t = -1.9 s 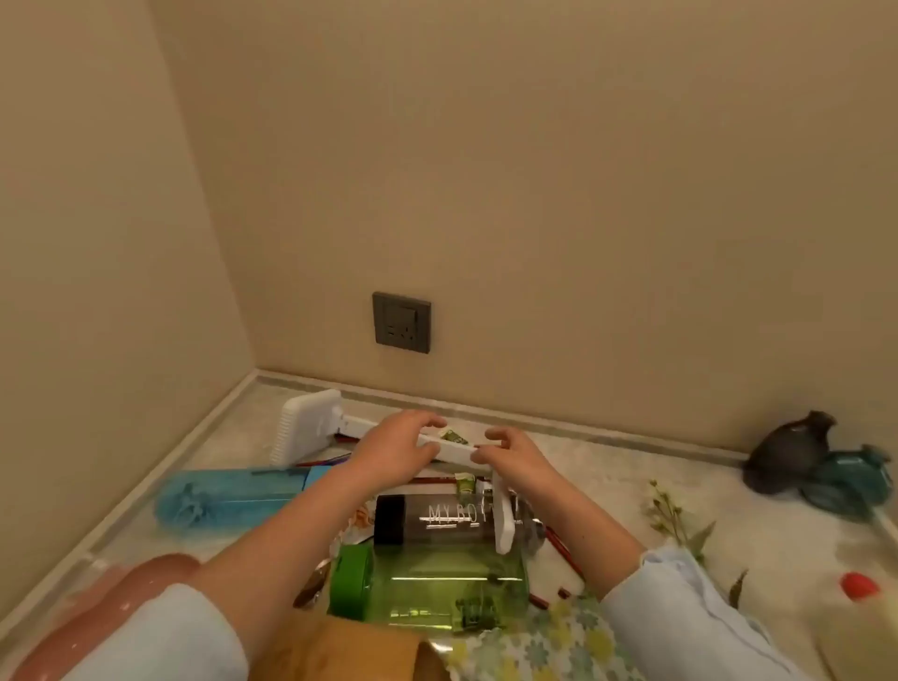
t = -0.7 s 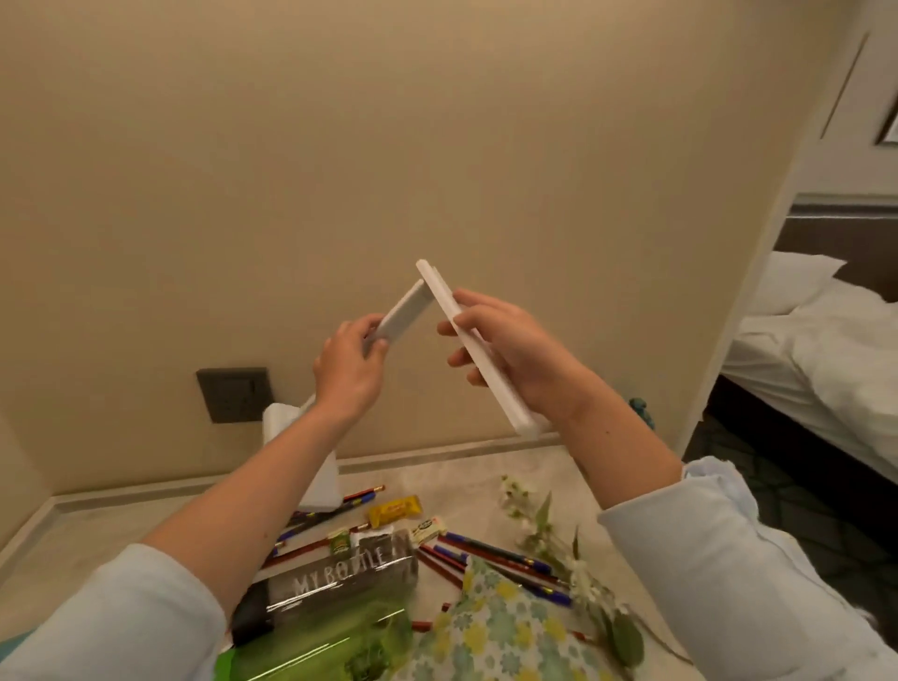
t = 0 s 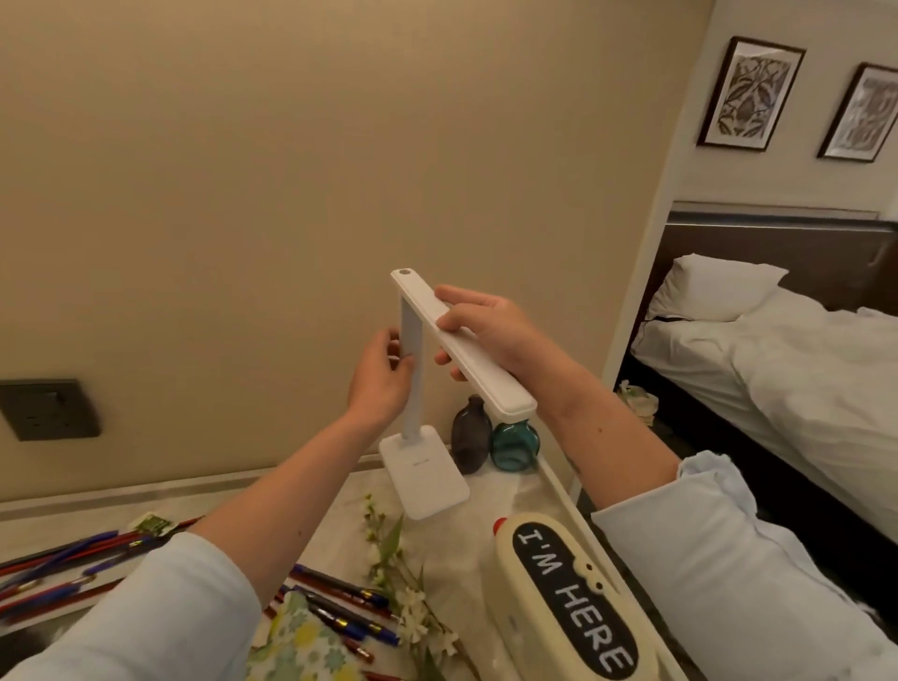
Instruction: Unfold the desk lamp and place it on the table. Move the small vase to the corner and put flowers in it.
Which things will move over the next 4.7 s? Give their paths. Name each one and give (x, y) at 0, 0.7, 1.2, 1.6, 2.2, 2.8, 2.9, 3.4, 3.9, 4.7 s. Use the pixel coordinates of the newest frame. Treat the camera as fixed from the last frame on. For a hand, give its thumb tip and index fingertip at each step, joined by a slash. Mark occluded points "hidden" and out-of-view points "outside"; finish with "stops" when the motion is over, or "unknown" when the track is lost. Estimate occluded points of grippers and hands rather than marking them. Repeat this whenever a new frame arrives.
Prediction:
white folding desk lamp: (413, 351) (431, 399) (430, 404) (422, 397) stops
small round teal glass vase: (515, 445) (515, 445) (515, 445) (517, 441) (509, 443) (517, 447) (514, 445) (435, 481) (210, 502) outside
left hand: (417, 347)/(409, 337) (424, 386)/(420, 378) (458, 420)/(459, 419) (489, 418)/(484, 397) (501, 429)/(508, 402) (517, 445)/(504, 406) (521, 450)/(500, 410) (442, 480)/(422, 448) (213, 504)/(189, 467) outside
right hand: (436, 325)/(430, 291) (449, 367)/(437, 348) (483, 387)/(475, 377) (521, 415)/(519, 393) (507, 425)/(513, 414) (516, 422)/(519, 420) (513, 417)/(515, 413) (425, 444)/(429, 437) (183, 467)/(195, 452) outside

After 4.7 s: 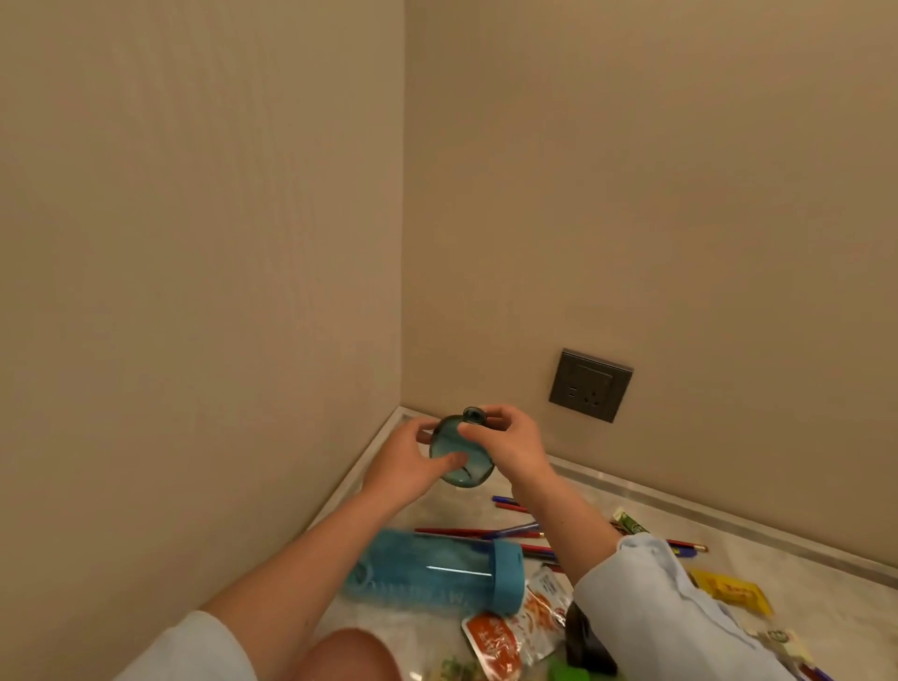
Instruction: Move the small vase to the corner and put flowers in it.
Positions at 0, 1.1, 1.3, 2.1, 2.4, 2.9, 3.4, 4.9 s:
small round teal glass vase: (462, 449) (419, 419) stops
white flower sprig: hidden hidden hidden hidden hidden hidden outside (755, 379)
left hand: (467, 456)/(442, 424) (401, 439)/(405, 406) (398, 439)/(410, 405) (484, 448)/(476, 414) (604, 500)/(600, 463) outside/(896, 606) outside (686, 464)/(710, 453)
right hand: (460, 428)/(471, 415) (414, 402)/(423, 390) (410, 401)/(421, 391) (515, 447)/(517, 425) (643, 513)/(641, 488) outside outside (732, 403)/(726, 390)

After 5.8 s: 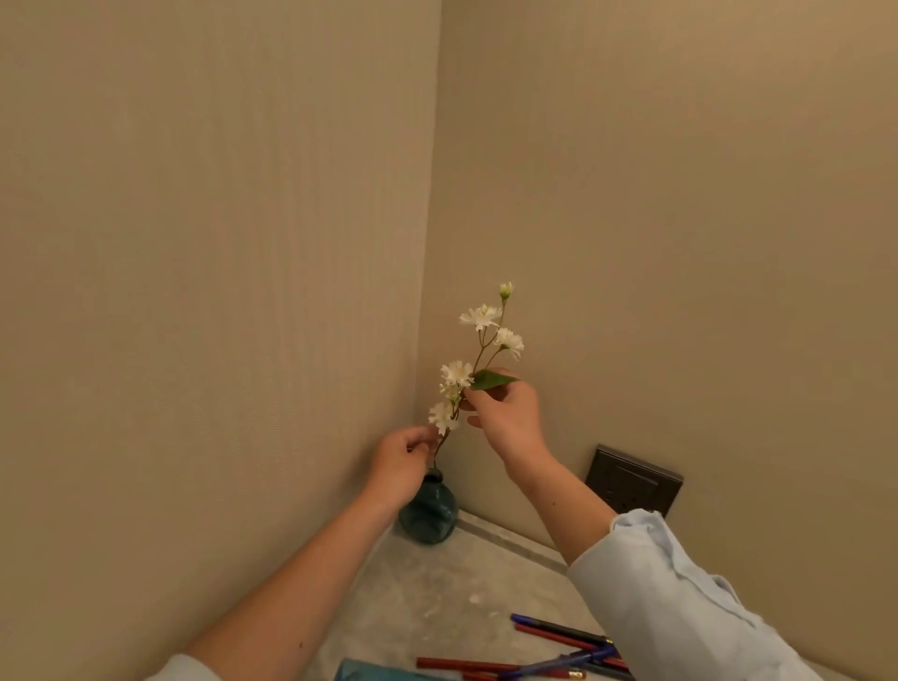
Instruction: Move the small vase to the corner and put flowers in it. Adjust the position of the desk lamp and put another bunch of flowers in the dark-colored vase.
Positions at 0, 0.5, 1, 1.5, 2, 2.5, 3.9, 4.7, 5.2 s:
white flower sprig: (466, 372) (443, 414) (441, 425) (444, 425) (444, 425) hidden hidden hidden hidden
left hand: (423, 443)/(438, 428) (413, 479)/(434, 458) (416, 496)/(407, 461) (479, 511)/(477, 481) (803, 657)/(798, 618) outside outside outside outside
right hand: (468, 390)/(462, 382) (443, 434)/(436, 435) (448, 457)/(448, 442) (524, 515)/(523, 484) outside outside unknown

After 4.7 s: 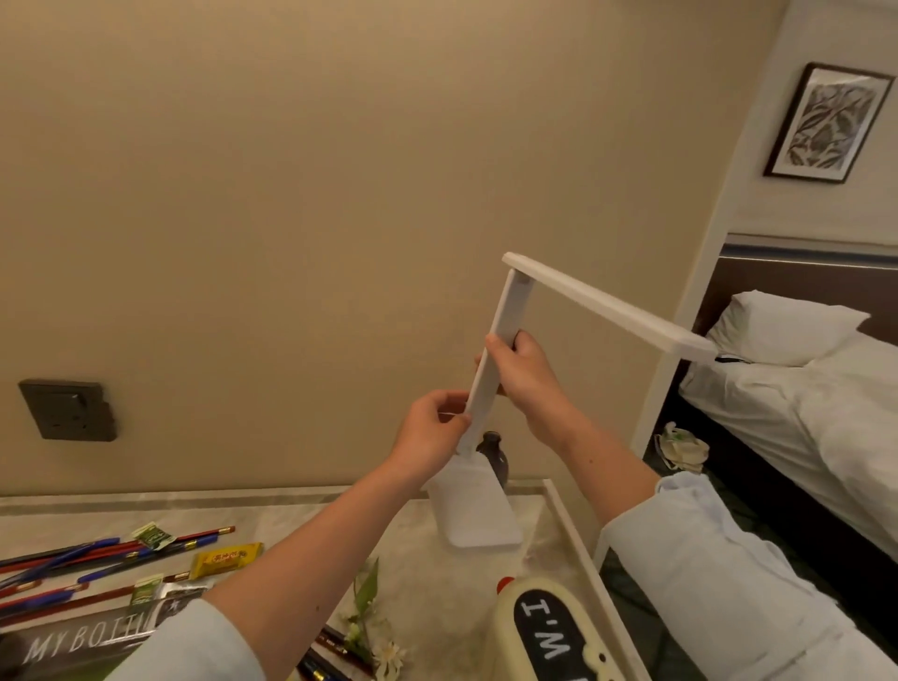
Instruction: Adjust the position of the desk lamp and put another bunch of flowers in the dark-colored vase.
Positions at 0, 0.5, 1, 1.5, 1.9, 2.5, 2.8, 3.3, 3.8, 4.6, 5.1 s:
white folding desk lamp: (495, 344) (579, 374) (560, 408) (549, 411) (538, 415) (537, 412) stops
white flower sprig with large leaves: (368, 625) (368, 625) (368, 625) (368, 625) (368, 625) (368, 625) (368, 625) (368, 625) (368, 625) (388, 647) (385, 491)
left hand: (466, 413)/(476, 395) (537, 439)/(556, 424) (530, 475)/(543, 452) (523, 499)/(534, 479) (538, 569)/(540, 523) (539, 564)/(545, 517) (526, 554)/(537, 521) (446, 523)/(459, 506) (328, 617)/(346, 595) (344, 639)/(355, 628) (396, 492)/(398, 485)
right hand: (488, 331)/(485, 337) (573, 363)/(571, 365) (553, 402)/(554, 402) (541, 408)/(546, 406) unknown

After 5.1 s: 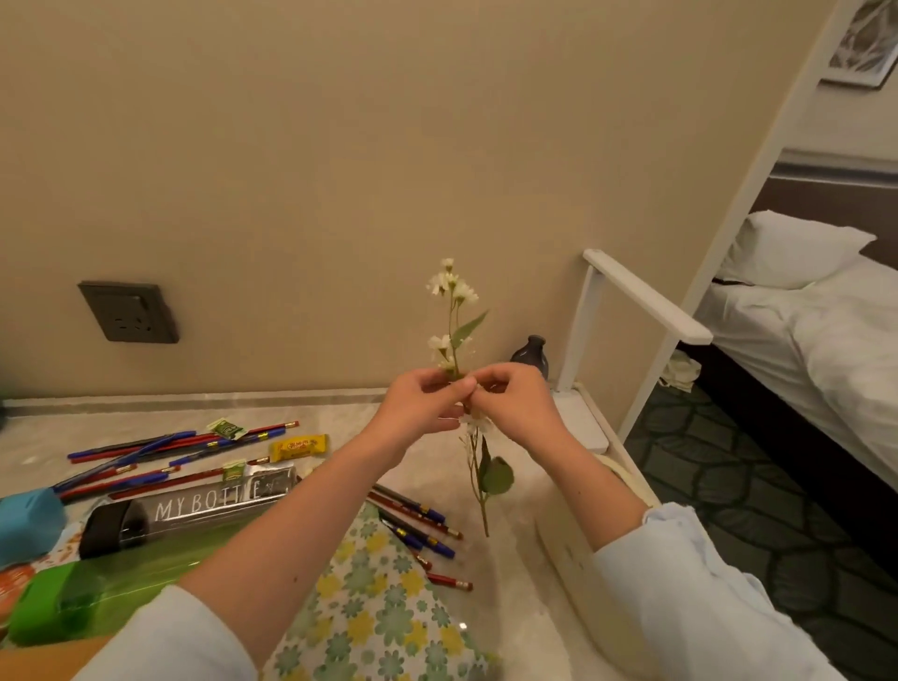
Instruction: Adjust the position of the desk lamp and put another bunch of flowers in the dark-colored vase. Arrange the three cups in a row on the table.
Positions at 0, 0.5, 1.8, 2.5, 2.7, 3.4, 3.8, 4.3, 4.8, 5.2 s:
white flower sprig with large leaves: (462, 379) (490, 261) (533, 268) (540, 288) (550, 300) stops
left hand: (473, 379)/(471, 375) (505, 279)/(505, 270) (536, 292)/(541, 278) (544, 318)/(528, 298) (537, 316)/(514, 290) (411, 396)/(402, 378) (286, 448)/(280, 426) (160, 505)/(131, 458) (123, 520)/(104, 475) (33, 527)/(25, 479)
right hand: (466, 388)/(456, 379) (510, 291)/(510, 274) (532, 312)/(535, 309) (553, 324)/(559, 312) (558, 332)/(573, 312) (451, 403)/(450, 384) (333, 452)/(327, 432) (191, 514)/(191, 458) (157, 520)/(167, 474) (53, 527)/(48, 482)

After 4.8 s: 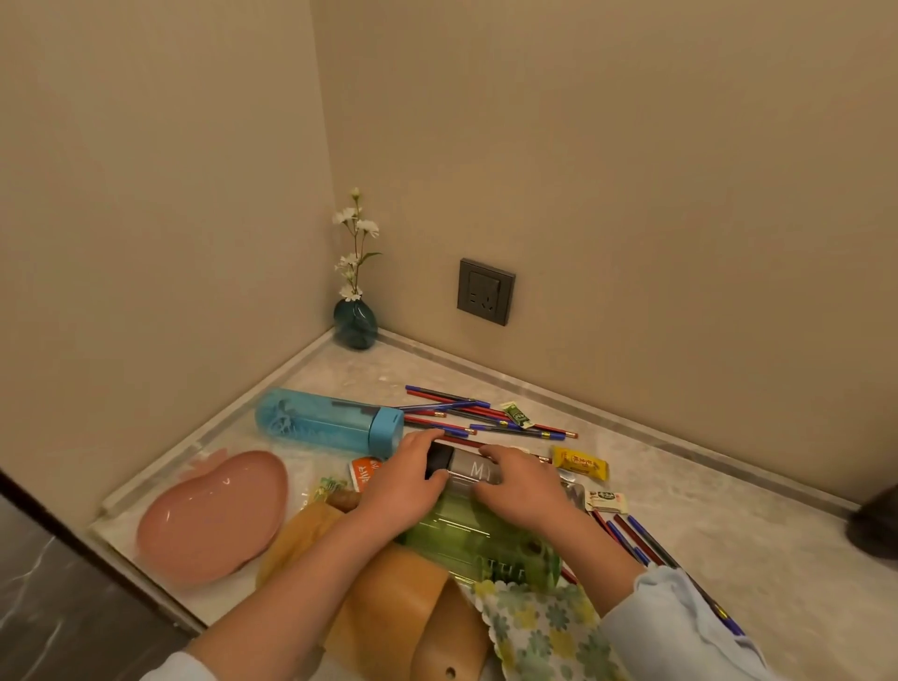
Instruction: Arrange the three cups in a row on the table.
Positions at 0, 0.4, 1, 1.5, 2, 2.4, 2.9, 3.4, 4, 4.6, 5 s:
blue water bottle: (330, 423) (330, 423) (333, 421) (351, 423) (423, 356) (615, 367) (840, 466) outside outside outside outside
clear bottle with black lid: (484, 472) (484, 472) (484, 472) (479, 478) (494, 420) (710, 459) outside outside outside (826, 490) (811, 458)
left hand: (449, 465)/(443, 421) (399, 440)/(404, 403) (362, 438)/(377, 388) (390, 437)/(398, 387) (469, 367)/(450, 311) (645, 377)/(610, 313) (825, 470)/(788, 410) outside/(858, 428) (879, 496)/(838, 419) (810, 521)/(785, 464) (803, 485)/(782, 432)
right hand: (472, 478)/(478, 439) (415, 450)/(414, 411) (406, 461)/(419, 422) (436, 486)/(445, 460) (468, 417)/(475, 389) (665, 416)/(693, 366) (885, 506)/outside outside outside (821, 473)/(872, 437) (806, 531)/(788, 514)

